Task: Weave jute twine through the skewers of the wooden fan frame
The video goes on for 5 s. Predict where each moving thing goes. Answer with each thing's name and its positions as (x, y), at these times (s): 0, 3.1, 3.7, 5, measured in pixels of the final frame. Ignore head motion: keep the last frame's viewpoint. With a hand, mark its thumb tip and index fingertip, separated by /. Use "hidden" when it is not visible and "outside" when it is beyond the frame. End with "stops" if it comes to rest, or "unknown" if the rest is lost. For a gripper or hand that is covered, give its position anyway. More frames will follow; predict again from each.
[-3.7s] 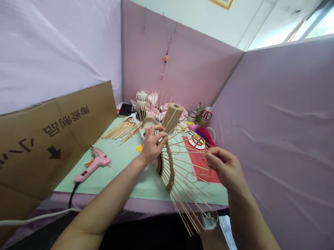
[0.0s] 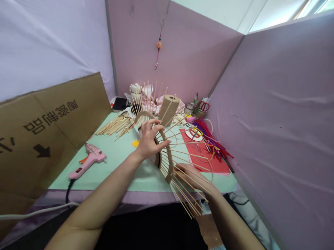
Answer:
wooden skewer fan frame: (161, 144) (170, 121) (167, 124) (168, 126)
pink hot glue gun: (91, 159) (91, 159) (91, 159) (94, 152)
left hand: (169, 141)/(164, 130) (162, 142)/(159, 135) (160, 145)/(157, 137) (100, 153)/(95, 156)

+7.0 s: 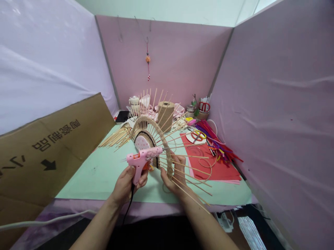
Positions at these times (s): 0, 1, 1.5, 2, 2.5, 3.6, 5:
pink hot glue gun: (141, 159) (142, 159) (144, 161) (109, 161) (103, 167) stops
jute twine strand: (167, 188) (167, 188) (167, 188) (167, 188) (167, 188) (197, 179) (182, 170)
left hand: (135, 165)/(148, 168) (136, 165)/(146, 166) (138, 168)/(148, 169) (115, 164)/(111, 158) (145, 170)/(145, 165) (157, 157)/(157, 149) (158, 158)/(158, 152)
right hand: (164, 168)/(171, 150) (164, 169)/(171, 152) (164, 168)/(170, 151) (164, 168)/(171, 152) (164, 166)/(171, 150) (194, 171)/(192, 172) (182, 176)/(179, 177)

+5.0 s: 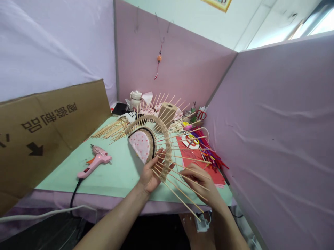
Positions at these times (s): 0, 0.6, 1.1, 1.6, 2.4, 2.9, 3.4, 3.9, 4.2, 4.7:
wooden skewer fan frame: (151, 133) (154, 135) (154, 135) (154, 134) (156, 135) (155, 134) (156, 135) stops
jute twine strand: (183, 171) (178, 170) (177, 175) (178, 171) (180, 161) (180, 163) (181, 164) (200, 163) stops
left hand: (158, 157)/(160, 151) (159, 157)/(164, 152) (158, 157)/(162, 153) (158, 158)/(162, 153) (161, 160)/(165, 154) (162, 161)/(164, 153) (165, 162)/(165, 152) (165, 159)/(164, 149) (166, 156)/(167, 148) (163, 167)/(165, 160)
right hand: (184, 176)/(180, 177) (174, 180)/(169, 180) (178, 180)/(173, 181) (179, 180)/(175, 175) (179, 153)/(181, 152) (176, 156)/(176, 155) (177, 166)/(176, 165) (173, 181)/(177, 163) (174, 168)/(175, 161) (177, 168)/(176, 165)

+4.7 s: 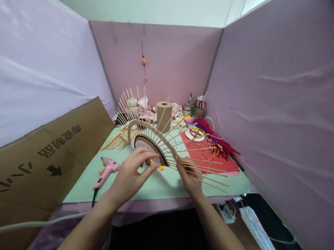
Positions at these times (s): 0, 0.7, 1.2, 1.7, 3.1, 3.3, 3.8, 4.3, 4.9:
jute twine strand: (206, 154) (206, 154) (206, 154) (206, 154) (210, 156) (219, 155) (221, 162) (215, 162) (191, 164)
left hand: (159, 166)/(161, 159) (165, 145)/(168, 133) (167, 146)/(169, 136) (169, 149)/(170, 150) (171, 145)/(173, 146) (172, 144)/(173, 146) (173, 146)/(173, 148) (172, 144)/(173, 146) (174, 141)/(174, 143)
right hand: (178, 164)/(176, 161) (180, 163)/(179, 158) (180, 162)/(177, 157) (179, 163)/(175, 158) (213, 157)/(210, 158) (225, 158)/(221, 157) (227, 164)/(225, 162) (213, 163)/(213, 166) (189, 167)/(188, 168)

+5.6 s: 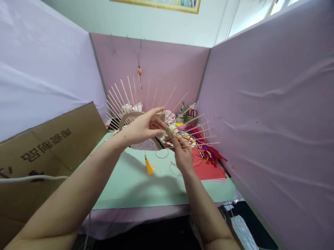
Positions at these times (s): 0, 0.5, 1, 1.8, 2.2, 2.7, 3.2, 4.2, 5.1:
wooden skewer fan frame: (149, 125) (140, 121) (140, 115) (145, 114) (146, 115) (146, 117) (147, 119) (147, 122) (147, 122)
jute twine strand: (170, 158) (160, 152) (159, 151) (162, 149) (162, 150) (163, 150) (168, 147) (181, 139) (165, 151)
left hand: (164, 131)/(166, 111) (148, 114)/(151, 109) (159, 114)/(161, 113) (160, 114)/(166, 109) (165, 116)/(169, 113) (164, 115)/(167, 115) (170, 120)/(171, 119) (169, 126)/(168, 127) (171, 124)/(170, 124)
right hand: (173, 138)/(169, 136) (170, 126)/(166, 125) (167, 123)/(164, 122) (171, 120)/(167, 120) (171, 121)/(168, 120) (171, 134)/(174, 125) unknown

